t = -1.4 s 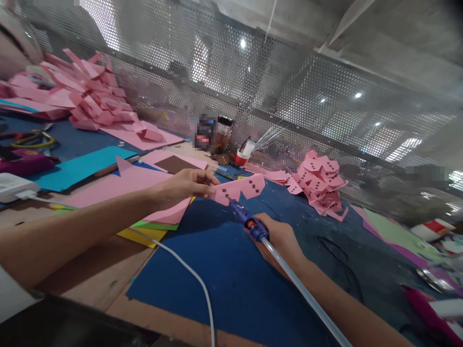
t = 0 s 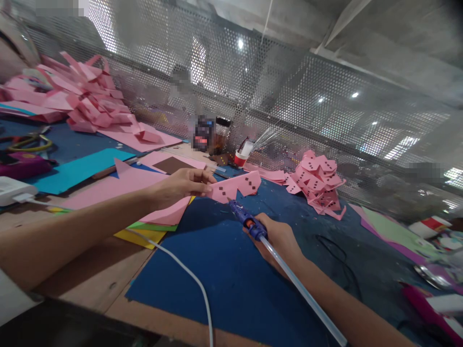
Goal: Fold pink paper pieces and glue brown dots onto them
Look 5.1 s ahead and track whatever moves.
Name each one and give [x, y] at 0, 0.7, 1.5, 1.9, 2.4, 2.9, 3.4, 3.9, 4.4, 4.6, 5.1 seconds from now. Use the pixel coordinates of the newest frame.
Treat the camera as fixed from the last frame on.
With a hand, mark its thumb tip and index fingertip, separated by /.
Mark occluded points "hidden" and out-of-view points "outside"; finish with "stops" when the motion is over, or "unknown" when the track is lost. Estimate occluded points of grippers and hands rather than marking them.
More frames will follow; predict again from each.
pink folded paper glasses with brown dots: [235, 185] [235, 185] [235, 185] [235, 185] [234, 182] [215, 159] [197, 148] [194, 150] [194, 150] [196, 151] [223, 166]
blue hot glue gun: [250, 223] [251, 223] [251, 223] [251, 222] [259, 210] [264, 198] [245, 182] [237, 182] [236, 182] [239, 180] [263, 197]
left hand: [214, 190]/[216, 185] [215, 191]/[216, 185] [215, 191]/[217, 185] [215, 190]/[217, 184] [214, 188]/[215, 183] [201, 170]/[202, 164] [187, 159]/[185, 153] [182, 160]/[180, 155] [184, 162]/[182, 157] [185, 161]/[184, 157] [207, 176]/[207, 170]
right hand: [251, 232]/[252, 228] [251, 233]/[254, 231] [252, 233]/[255, 230] [251, 231]/[255, 230] [248, 222]/[250, 227] [253, 211]/[251, 217] [238, 191]/[244, 199] [231, 190]/[236, 195] [231, 191]/[236, 197] [233, 189]/[237, 195] [249, 208]/[251, 214]

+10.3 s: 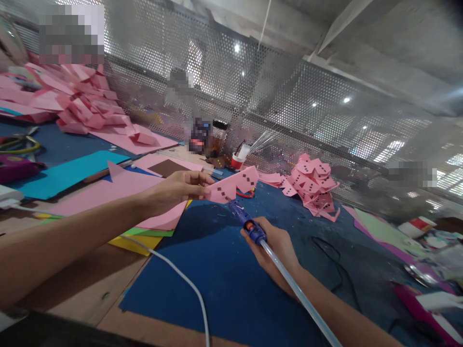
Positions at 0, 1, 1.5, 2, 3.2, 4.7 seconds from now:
pink folded paper glasses with brown dots: [234, 183] [234, 181] [233, 181] [233, 181] [265, 201] [267, 230]
blue hot glue gun: [250, 226] [250, 225] [255, 223] [257, 222] [287, 233] [302, 246]
left hand: [213, 193]/[214, 185] [213, 191]/[214, 184] [212, 190]/[213, 184] [211, 190]/[213, 184] [241, 200]/[240, 196] [244, 220]/[253, 206]
right hand: [250, 238]/[248, 230] [249, 237]/[248, 229] [249, 232]/[250, 229] [251, 230]/[251, 226] [290, 242]/[292, 232] [302, 236]/[295, 234]

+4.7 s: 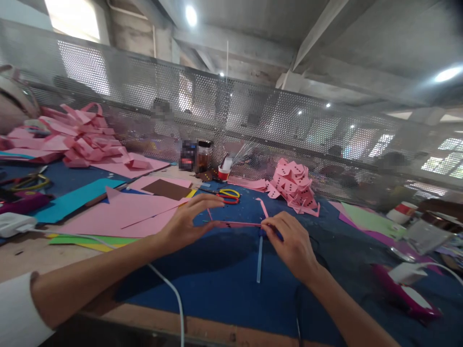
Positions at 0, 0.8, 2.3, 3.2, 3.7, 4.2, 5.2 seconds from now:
left hand: [217, 219]/[224, 206] [208, 201]/[212, 199] [212, 212]/[215, 209] [211, 202]/[215, 201] [215, 215]/[221, 214] [216, 217]/[216, 219] [213, 218]/[216, 219]
right hand: [268, 227]/[263, 226] [267, 222]/[265, 225] [268, 220]/[268, 223] [263, 224]/[262, 228] [257, 229]/[255, 231] [254, 227]/[249, 227] [257, 226]/[252, 223]

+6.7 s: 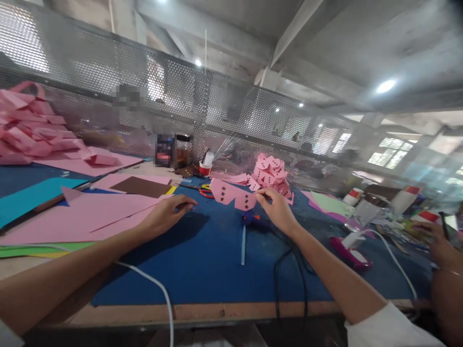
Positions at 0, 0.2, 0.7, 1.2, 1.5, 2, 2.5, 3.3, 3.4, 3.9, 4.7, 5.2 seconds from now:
pink folded paper glasses with brown dots: [234, 195] [252, 170] [279, 155] [272, 159] stops
blue hot glue gun: [250, 219] [250, 219] [250, 219] [250, 219] [250, 219] [250, 219] [250, 219] [250, 219] [252, 218] [258, 216] [273, 216] [270, 215]
left hand: [194, 206]/[197, 206] [194, 207]/[197, 207] [193, 208]/[195, 207] [188, 212]/[190, 210] [186, 213]/[189, 211] [189, 213]/[191, 208] [190, 213]/[193, 208] [193, 207]/[195, 205] [193, 208]/[195, 205] [193, 208]/[193, 206] [175, 198]/[178, 195] [116, 225]/[117, 209]
right hand: [259, 194]/[254, 196] [275, 171]/[271, 172] [297, 154]/[293, 156] [285, 157]/[287, 154] [282, 159]/[285, 156] [282, 163]/[284, 160] [284, 160]/[286, 158] [262, 222]/[264, 220] [263, 227]/[264, 222] [266, 223]/[267, 218] [283, 221]/[282, 220] [285, 211]/[284, 211]

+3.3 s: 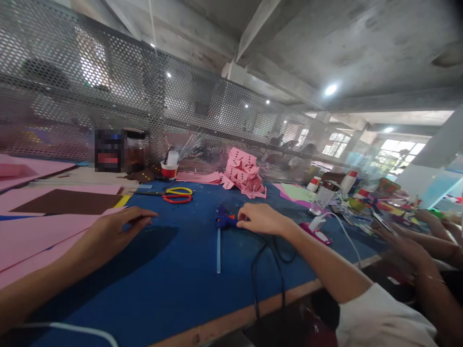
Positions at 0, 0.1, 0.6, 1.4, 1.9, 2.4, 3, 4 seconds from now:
blue hot glue gun: [226, 220] [226, 219] [232, 217] [248, 215] [244, 216] stops
triangular pink paper sheet: [40, 234] [40, 234] [40, 234] [40, 234] [40, 234] [52, 239] [34, 175] [185, 202]
left hand: [153, 220]/[157, 216] [153, 221]/[157, 217] [153, 221]/[154, 218] [124, 213]/[130, 208] [23, 267]/[25, 241] [16, 268]/[22, 258] outside [171, 214]/[175, 208]
right hand: [237, 223]/[239, 220] [238, 227]/[239, 222] [241, 223]/[242, 217] [258, 218]/[258, 216] [259, 207]/[258, 207] [256, 208]/[255, 208] [252, 207]/[249, 206] [229, 210]/[226, 211]

